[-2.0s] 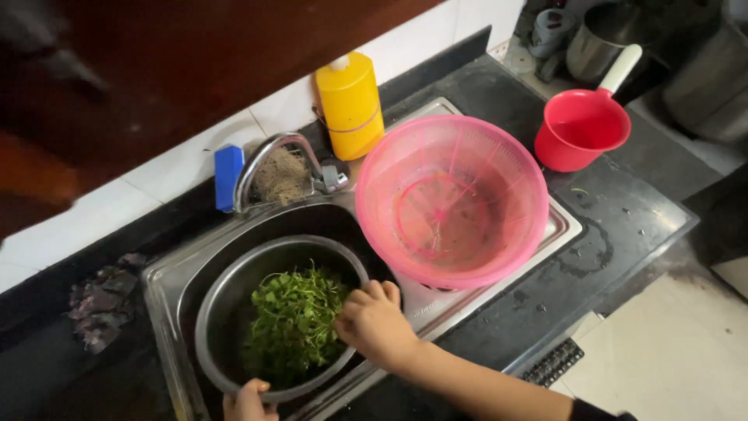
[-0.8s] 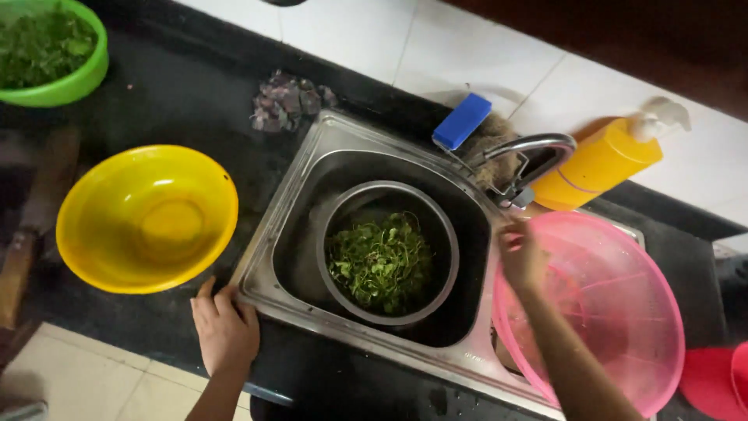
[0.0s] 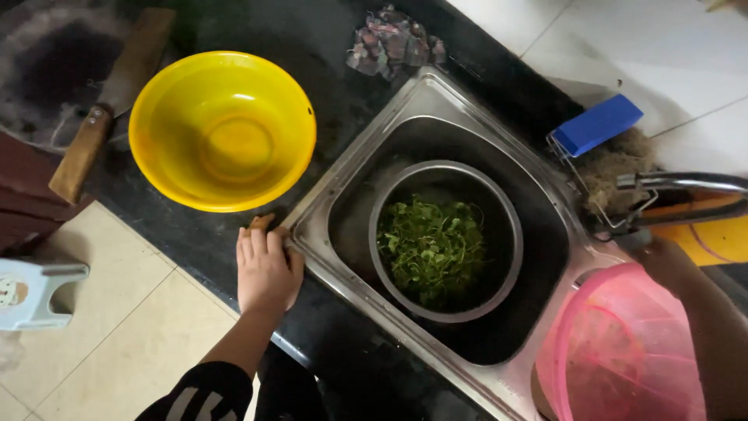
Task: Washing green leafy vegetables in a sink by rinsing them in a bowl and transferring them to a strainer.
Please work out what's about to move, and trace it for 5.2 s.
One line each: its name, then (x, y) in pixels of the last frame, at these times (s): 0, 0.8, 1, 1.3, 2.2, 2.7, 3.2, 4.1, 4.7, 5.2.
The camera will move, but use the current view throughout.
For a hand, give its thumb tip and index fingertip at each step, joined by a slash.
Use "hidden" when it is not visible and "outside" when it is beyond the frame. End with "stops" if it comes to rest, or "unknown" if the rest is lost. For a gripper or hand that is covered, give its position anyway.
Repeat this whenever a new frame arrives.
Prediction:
bunch of green leafy vegetables: (432, 249) (432, 249) (432, 249) (432, 249) (449, 247) (444, 255) stops
right hand: (627, 248)/(626, 249) (509, 205)/(518, 186) (480, 215)/(460, 188) (447, 209)/(454, 194) (388, 236)/(407, 208) (376, 238)/(408, 205) (370, 234)/(406, 205) stops

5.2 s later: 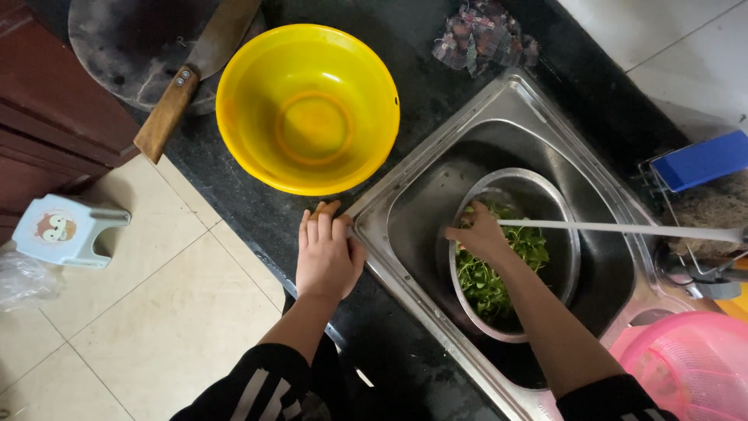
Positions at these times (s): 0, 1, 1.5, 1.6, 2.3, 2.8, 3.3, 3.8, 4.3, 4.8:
round steel bowl: (515, 255) (514, 254) (514, 255) (515, 255) (515, 255) (511, 253) (498, 252) stops
bunch of green leafy vegetables: (503, 262) (501, 262) (501, 263) (502, 263) (501, 262) (496, 262) (483, 247) (485, 249) stops
right hand: (436, 230)/(473, 206) (440, 228)/(474, 204) (436, 228)/(470, 203) (438, 228)/(472, 204) (440, 228)/(468, 203) (434, 227)/(465, 203) (488, 246)/(520, 234) (493, 255)/(491, 238) (442, 257)/(458, 230) (474, 241)/(488, 227)

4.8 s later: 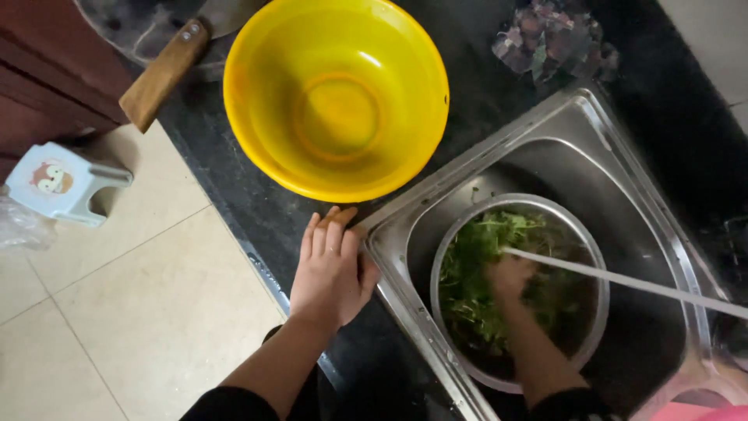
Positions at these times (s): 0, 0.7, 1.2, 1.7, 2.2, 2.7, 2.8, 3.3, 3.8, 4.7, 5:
bunch of green leafy vegetables: (503, 281) (508, 274) (498, 272) (515, 294) (487, 282) (507, 283) (496, 282) (501, 282) (512, 280) (518, 294) (505, 278)
right hand: (487, 266)/(505, 253) (455, 322)/(456, 295) (476, 314)/(486, 284) (558, 307)/(553, 288) (509, 238)/(522, 224) (443, 281)/(456, 257) (465, 268)/(483, 244) (451, 300)/(462, 260) (446, 291)/(471, 258) (545, 294)/(557, 271) (551, 289)/(556, 265)

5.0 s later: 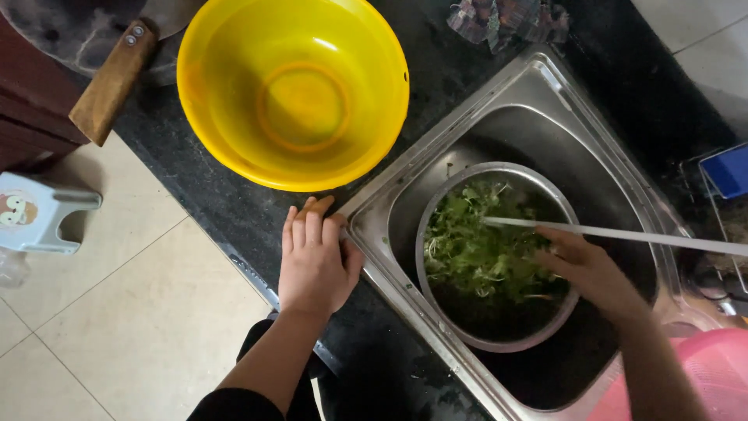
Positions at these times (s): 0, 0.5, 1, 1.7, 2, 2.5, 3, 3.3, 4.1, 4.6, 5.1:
right hand: (532, 249)/(534, 227) (497, 277)/(494, 248) (461, 291)/(476, 279) (459, 243)/(478, 235) (442, 261)/(470, 247) (465, 272)/(497, 258) (472, 278)/(487, 250) (514, 271)/(511, 245) (459, 268)/(481, 239) (460, 271)/(464, 256) (551, 282)/(551, 241)

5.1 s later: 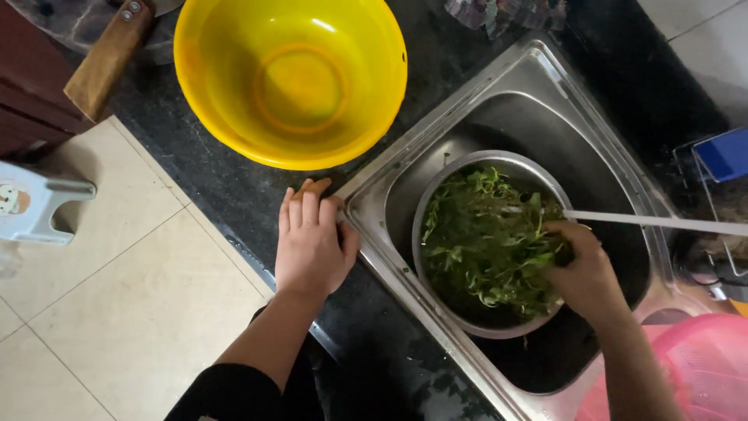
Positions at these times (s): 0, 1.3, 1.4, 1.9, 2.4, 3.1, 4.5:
bunch of green leafy vegetables: (491, 243) (467, 237) (471, 235) (475, 242) (468, 252) (484, 233) (486, 230)
right hand: (544, 269)/(544, 228) (480, 224)/(479, 198) (500, 231)/(489, 205) (504, 263)/(520, 215) (427, 198)/(454, 218) (444, 250)/(467, 222) (455, 277)/(472, 233)

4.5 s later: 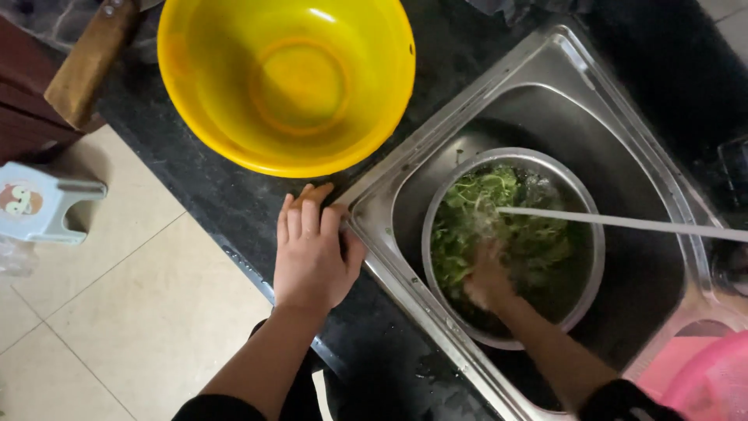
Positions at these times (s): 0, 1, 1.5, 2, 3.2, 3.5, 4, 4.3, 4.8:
bunch of green leafy vegetables: (500, 232) (500, 248) (498, 230) (497, 236) (497, 232) (493, 233) (503, 243) (486, 255) (495, 248)
right hand: (467, 281)/(486, 235) (557, 235)/(573, 230) (464, 276)/(484, 252) (465, 289)/(468, 251) (477, 283)/(471, 244) (469, 276)/(466, 234) (452, 227)/(472, 194) (489, 217)/(486, 188) (464, 262)/(497, 213)

